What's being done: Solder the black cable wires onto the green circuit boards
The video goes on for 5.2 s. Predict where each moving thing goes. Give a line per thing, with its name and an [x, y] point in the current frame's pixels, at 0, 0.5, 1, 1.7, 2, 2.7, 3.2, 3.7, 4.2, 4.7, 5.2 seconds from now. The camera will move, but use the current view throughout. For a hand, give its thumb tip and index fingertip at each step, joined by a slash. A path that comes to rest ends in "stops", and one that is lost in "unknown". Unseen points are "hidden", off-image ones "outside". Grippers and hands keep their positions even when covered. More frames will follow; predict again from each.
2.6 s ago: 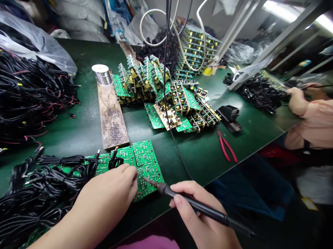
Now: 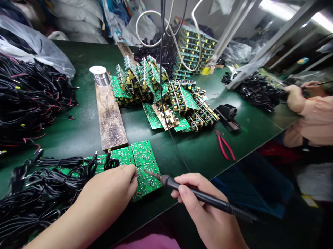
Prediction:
black soldering iron: [200, 196] [178, 181] [161, 165] [188, 184] [184, 183] [183, 183] [184, 182] [158, 165] [160, 165] [184, 178] [158, 162]
left hand: [132, 176]/[127, 185] [127, 180]/[129, 187] [128, 162]/[131, 165] [129, 163]/[123, 171] [128, 164]/[122, 172] [128, 164]/[123, 171] [127, 164]/[122, 171] [129, 162]/[126, 166] [129, 162]/[124, 171] [129, 163]/[126, 170] [130, 160]/[127, 167]
right hand: [181, 184]/[174, 184] [165, 174]/[162, 167] [153, 164]/[148, 152] [174, 174]/[167, 172] [170, 175]/[163, 174] [169, 176]/[162, 176] [170, 174]/[163, 172] [153, 164]/[149, 152] [155, 163]/[151, 152] [173, 171]/[167, 167] [152, 159]/[149, 147]

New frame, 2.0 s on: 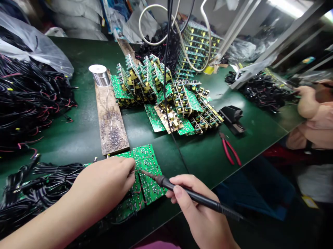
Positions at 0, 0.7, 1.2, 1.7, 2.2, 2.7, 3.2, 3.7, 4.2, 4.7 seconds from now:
black soldering iron: [191, 195] [191, 196] [192, 195] [162, 172] [164, 173] [192, 189] [162, 169] [185, 174] [188, 186] [188, 188]
left hand: [130, 170]/[124, 178] [130, 170]/[124, 177] [129, 170]/[124, 177] [131, 168]/[128, 172] [131, 168]/[126, 177] [131, 168]/[128, 175] [132, 165]/[129, 173] [134, 168]/[132, 174] [133, 169]/[131, 176] [134, 169]/[132, 173]
right hand: [176, 185]/[168, 184] [175, 187]/[168, 187] [176, 185]/[169, 183] [157, 170]/[153, 158] [159, 170]/[154, 159] [180, 180]/[172, 177] [155, 165]/[153, 153] [171, 168]/[166, 161] [176, 178]/[169, 180] [172, 179]/[165, 181]

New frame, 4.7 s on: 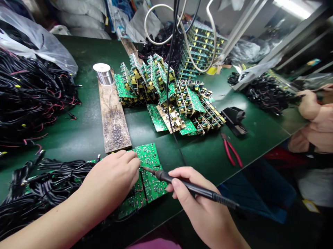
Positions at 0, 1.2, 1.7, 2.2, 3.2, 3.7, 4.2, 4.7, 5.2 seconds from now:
black soldering iron: [190, 187] hidden hidden [200, 194] [163, 172] [172, 170] [184, 180] [180, 175] [183, 175]
bundled black cable: hidden hidden hidden hidden [123, 175] [121, 179] [117, 186] [116, 191] [117, 191]
left hand: [136, 167]/[134, 172] outside unknown

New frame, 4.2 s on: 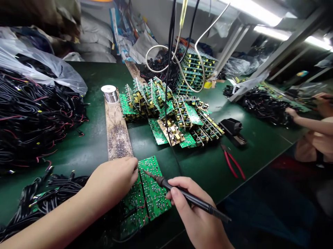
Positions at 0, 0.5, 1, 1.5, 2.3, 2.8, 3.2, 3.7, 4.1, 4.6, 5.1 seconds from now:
black soldering iron: [185, 195] [180, 190] [183, 190] [166, 181] [185, 186] [181, 186] [181, 187] [184, 191] [176, 200] [178, 203] [185, 205]
batch of green circuit boards with black cables: [98, 199] [98, 199] [98, 199] [98, 199] [98, 199] [98, 199] [98, 199] [98, 199] [98, 199] [91, 209] [97, 205]
bundled black cable: [120, 202] [119, 208] [120, 208] [120, 206] [120, 207] [120, 206] [120, 207] [120, 207] [119, 205] [104, 199] [109, 199]
left hand: [133, 168]/[131, 173] [133, 169]/[130, 175] [133, 170]/[130, 175] [136, 167]/[135, 170] [134, 169]/[131, 176] [134, 169]/[132, 175] [135, 169]/[132, 175] [134, 169]/[131, 176] [136, 165]/[131, 171] [128, 177]/[117, 172] [136, 174]/[127, 166]
right hand: [174, 187]/[167, 186] [169, 182]/[163, 184] [171, 181]/[165, 176] [159, 177]/[155, 165] [176, 179]/[169, 176] [173, 179]/[165, 182] [171, 179]/[165, 182] [178, 189]/[172, 180] [173, 199]/[167, 190] [173, 198]/[170, 188] [177, 198]/[173, 187]

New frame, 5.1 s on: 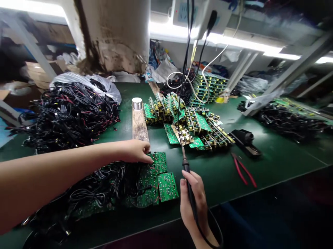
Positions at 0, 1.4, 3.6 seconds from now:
black soldering iron: [189, 187] [186, 176] hidden
batch of green circuit boards with black cables: [117, 185] [86, 189] [100, 192]
left hand: [151, 162]/[145, 155] [106, 153]/[114, 152] [44, 243]/[74, 185]

